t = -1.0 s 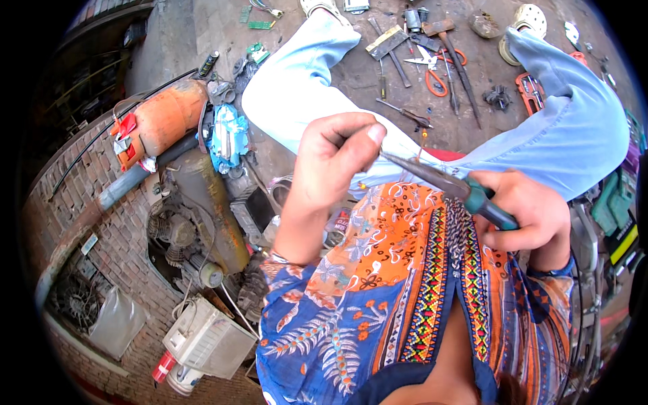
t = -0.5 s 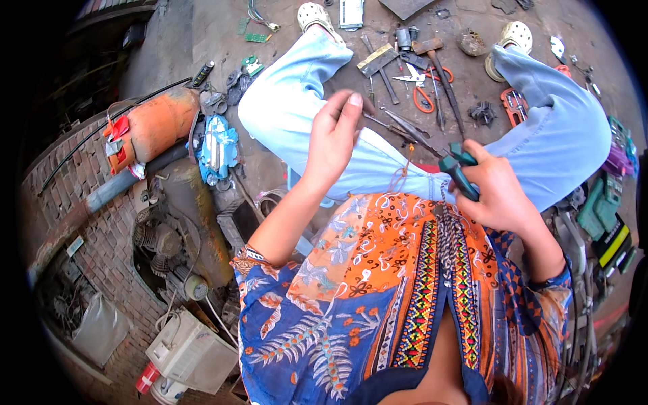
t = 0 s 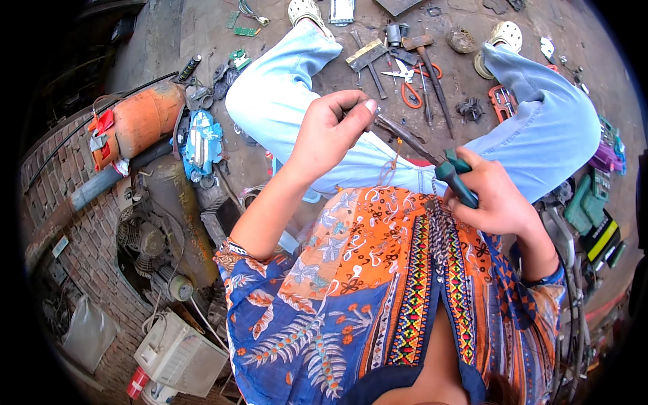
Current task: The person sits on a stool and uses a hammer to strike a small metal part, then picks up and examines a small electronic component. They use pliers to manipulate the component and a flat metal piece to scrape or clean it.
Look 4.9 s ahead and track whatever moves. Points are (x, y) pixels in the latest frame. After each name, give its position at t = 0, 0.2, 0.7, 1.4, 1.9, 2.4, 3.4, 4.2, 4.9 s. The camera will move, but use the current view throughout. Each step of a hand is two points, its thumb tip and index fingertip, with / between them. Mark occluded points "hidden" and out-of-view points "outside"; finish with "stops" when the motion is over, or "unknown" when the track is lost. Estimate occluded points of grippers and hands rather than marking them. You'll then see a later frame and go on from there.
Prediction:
green-handled needle-nose pliers: (437, 164) (437, 147) (445, 170) (460, 147) (454, 180) (457, 152) (448, 94) (435, 162) (436, 157)
small copper-coloured electronic component: (376, 111) (372, 117) (384, 117) (391, 125) (396, 131) (391, 138) (408, 119) (369, 111) (363, 114)
left hand: (373, 106)/(366, 123) (370, 107)/(360, 126) (371, 121)/(382, 105) (351, 131)/(352, 128) (372, 139)/(384, 125) (387, 134)/(382, 132) (402, 127)/(403, 110) (361, 121)/(362, 106) (371, 125)/(362, 109)
right hand: (460, 205)/(464, 200) (463, 179)/(473, 175) (488, 219)/(468, 235) (485, 187)/(490, 180) (482, 242)/(468, 236) (487, 169)/(487, 163) (433, 141)/(429, 132) (441, 205)/(450, 197) (444, 197)/(448, 190)

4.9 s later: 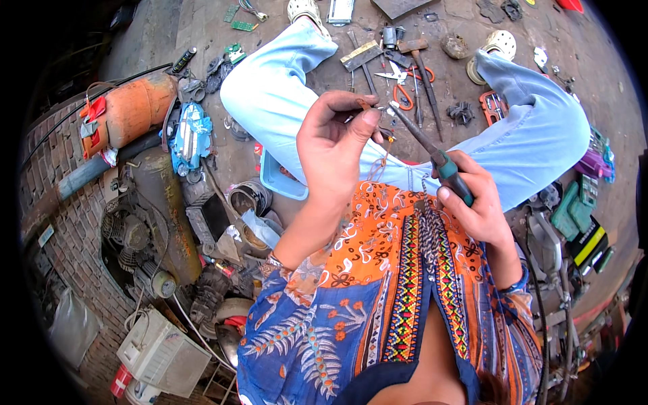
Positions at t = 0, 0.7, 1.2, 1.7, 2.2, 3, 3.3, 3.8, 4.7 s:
green-handled needle-nose pliers: (434, 154) (439, 148) (440, 151) (430, 162) (439, 157) (436, 134) (423, 139) (452, 128) (456, 131)
small copper-coloured electronic component: (367, 105) (379, 89) (385, 101) (378, 98) (386, 98) (377, 84) (376, 75) (383, 41) (390, 70)
left hand: (374, 116)/(366, 100) (370, 96)/(382, 89) (376, 106)/(386, 102) (378, 103)/(377, 98) (381, 103)/(378, 91) (375, 90)/(378, 96) (379, 84)/(379, 83) (384, 61)/(390, 41) (381, 79)/(381, 60)
right hand: (441, 194)/(445, 187) (438, 189)/(445, 181) (438, 176)/(444, 164) (436, 193)/(434, 201) (468, 179)/(471, 211) (440, 157)/(449, 149) (426, 174)/(430, 183) (452, 161)/(456, 160) (458, 173)/(460, 158)

